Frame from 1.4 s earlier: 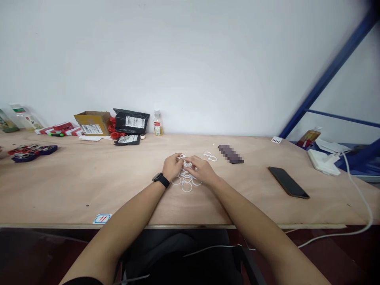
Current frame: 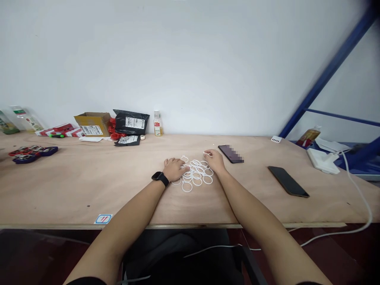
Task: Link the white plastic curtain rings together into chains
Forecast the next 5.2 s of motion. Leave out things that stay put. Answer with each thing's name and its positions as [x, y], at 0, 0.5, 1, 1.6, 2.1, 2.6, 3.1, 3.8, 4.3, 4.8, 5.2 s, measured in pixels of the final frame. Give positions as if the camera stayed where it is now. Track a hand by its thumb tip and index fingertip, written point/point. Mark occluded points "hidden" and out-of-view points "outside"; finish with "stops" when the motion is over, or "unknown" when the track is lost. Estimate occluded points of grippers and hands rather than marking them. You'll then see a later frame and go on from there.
white plastic curtain ring: hidden hidden hidden [188, 160] [187, 160] [199, 157] hidden hidden hidden hidden hidden
white plastic curtain ring: hidden hidden hidden hidden hidden hidden hidden [188, 162] [189, 163] [203, 153] [200, 153]
left hand: [189, 167]/[186, 164] [191, 168]/[188, 162] [195, 174]/[194, 167] [188, 161]/[189, 160] [189, 161]/[188, 162] [187, 167]/[190, 165] [187, 171]/[189, 169] [188, 163]/[187, 164] [191, 163]/[189, 161] [191, 169]/[192, 167] [191, 169]/[189, 172]
right hand: [205, 154]/[204, 152] [190, 167]/[185, 164] [191, 164]/[187, 160] [190, 163]/[188, 162] [190, 163]/[188, 161] [201, 157]/[197, 154] [195, 160]/[192, 158] [190, 163]/[187, 161] [191, 162]/[187, 162] [204, 156]/[200, 154] [204, 164]/[200, 161]

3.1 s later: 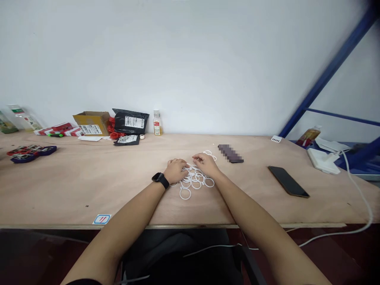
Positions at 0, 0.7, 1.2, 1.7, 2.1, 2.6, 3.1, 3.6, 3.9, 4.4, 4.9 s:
white plastic curtain ring: hidden [188, 162] [189, 163] [203, 153] [200, 153] hidden hidden hidden hidden hidden hidden
white plastic curtain ring: hidden hidden hidden hidden hidden [192, 161] [190, 161] [189, 159] [189, 160] [203, 156] hidden
left hand: [187, 170]/[189, 169] [188, 162]/[187, 163] [191, 163]/[189, 161] [191, 169]/[192, 167] [191, 169]/[189, 172] [192, 165]/[192, 163] [189, 164]/[193, 163] [191, 165]/[191, 154] [191, 164]/[191, 155] [189, 171]/[192, 171] [186, 169]/[188, 170]
right hand: [195, 160]/[192, 158] [190, 163]/[187, 161] [191, 162]/[187, 162] [204, 156]/[200, 153] [204, 164]/[200, 161] [194, 159]/[192, 159] [194, 156]/[193, 156] [193, 158]/[194, 158] [194, 157]/[194, 157] [207, 153]/[206, 151] [197, 164]/[193, 163]

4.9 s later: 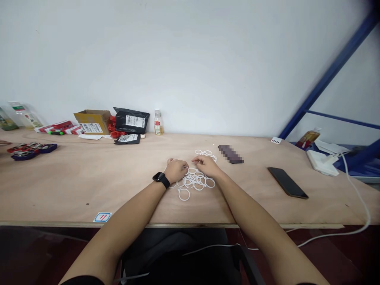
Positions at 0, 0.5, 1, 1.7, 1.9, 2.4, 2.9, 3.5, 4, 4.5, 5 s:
white plastic curtain ring: hidden [189, 165] [188, 163] [190, 161] [196, 156] hidden hidden hidden hidden hidden hidden
white plastic curtain ring: hidden hidden hidden hidden hidden [193, 169] [194, 165] [191, 165] [188, 160] hidden hidden
left hand: [186, 169]/[188, 170] [189, 167]/[190, 162] [187, 163]/[191, 161] [192, 165]/[191, 156] [190, 165]/[190, 159] [190, 170]/[191, 171] [190, 164]/[191, 162] [189, 163]/[190, 165] [186, 160]/[187, 160] [184, 166]/[184, 166] [185, 156]/[184, 165]
right hand: [197, 164]/[193, 162] [194, 165]/[194, 167] [189, 164]/[187, 163] [193, 159]/[193, 159] [199, 155]/[197, 154] [199, 170]/[193, 168] [195, 162]/[194, 161] [192, 163]/[190, 164] [193, 161]/[190, 157] [192, 165]/[189, 161] [184, 175]/[182, 168]

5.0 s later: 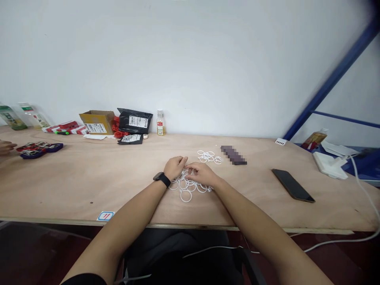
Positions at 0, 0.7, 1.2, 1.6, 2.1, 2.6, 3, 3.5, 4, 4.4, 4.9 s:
white plastic curtain ring: [185, 169] [191, 164] [191, 161] [192, 165] [203, 157] hidden hidden hidden hidden hidden hidden
white plastic curtain ring: hidden hidden hidden hidden hidden [186, 164] [191, 161] [194, 160] [192, 166] [200, 163] hidden
left hand: [187, 157]/[186, 165] [188, 158]/[188, 159] [190, 161]/[192, 160] [192, 162]/[193, 163] [188, 171]/[189, 171] [182, 160]/[183, 163] [188, 160]/[187, 158] [187, 159]/[187, 159] [193, 163]/[193, 162] [178, 163]/[180, 162] [180, 164]/[180, 166]
right hand: [186, 175]/[184, 168] [193, 162]/[191, 162] [192, 162]/[192, 161] [192, 162]/[193, 162] [206, 155]/[204, 151] [189, 168]/[186, 161] [195, 160]/[191, 157] [198, 158]/[195, 157] [194, 163]/[189, 163] [203, 155]/[199, 153] [191, 168]/[187, 161]

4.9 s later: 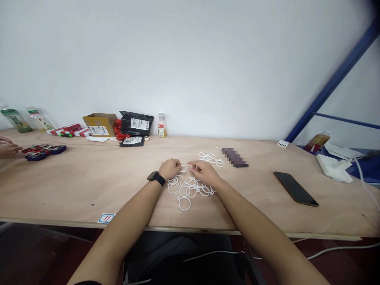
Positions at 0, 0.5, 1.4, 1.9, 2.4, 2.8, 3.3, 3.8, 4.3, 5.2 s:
white plastic curtain ring: [183, 169] [190, 163] [200, 157] [197, 158] hidden hidden hidden hidden hidden hidden
white plastic curtain ring: hidden hidden hidden [185, 173] [188, 173] [192, 168] [191, 169] [190, 168] [199, 162] hidden
left hand: [181, 166]/[180, 168] [187, 161]/[186, 161] [175, 173]/[177, 175] [182, 168]/[184, 169] [181, 169]/[184, 171] [180, 172]/[183, 170] [190, 167]/[192, 167] [188, 165]/[190, 166] [181, 171]/[181, 172] [193, 169]/[193, 161]
right hand: [192, 170]/[187, 163] [196, 162]/[192, 161] [204, 157]/[203, 154] [192, 169]/[189, 164] [191, 172]/[189, 170] [196, 166]/[193, 164] [194, 167]/[191, 162] [195, 166]/[191, 165] [202, 161]/[200, 159] [196, 163]/[194, 163]

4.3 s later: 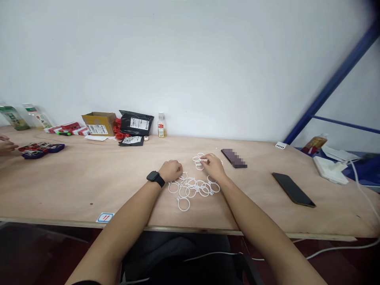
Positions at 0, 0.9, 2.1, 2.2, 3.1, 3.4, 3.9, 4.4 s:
white plastic curtain ring: hidden hidden [187, 166] [188, 165] [197, 158] hidden hidden hidden
left hand: [180, 171]/[180, 172] [193, 170]/[192, 161] [184, 164]/[185, 163] [186, 166]/[187, 165] [189, 170]/[191, 169] [191, 165]/[190, 163] [192, 165]/[190, 165] [193, 170]/[190, 172]
right hand: [202, 162]/[200, 159] [196, 164]/[193, 163] [190, 169]/[188, 163] [190, 168]/[188, 162] [202, 160]/[201, 157] [196, 162]/[194, 159] [191, 168]/[188, 163] [198, 162]/[199, 158]

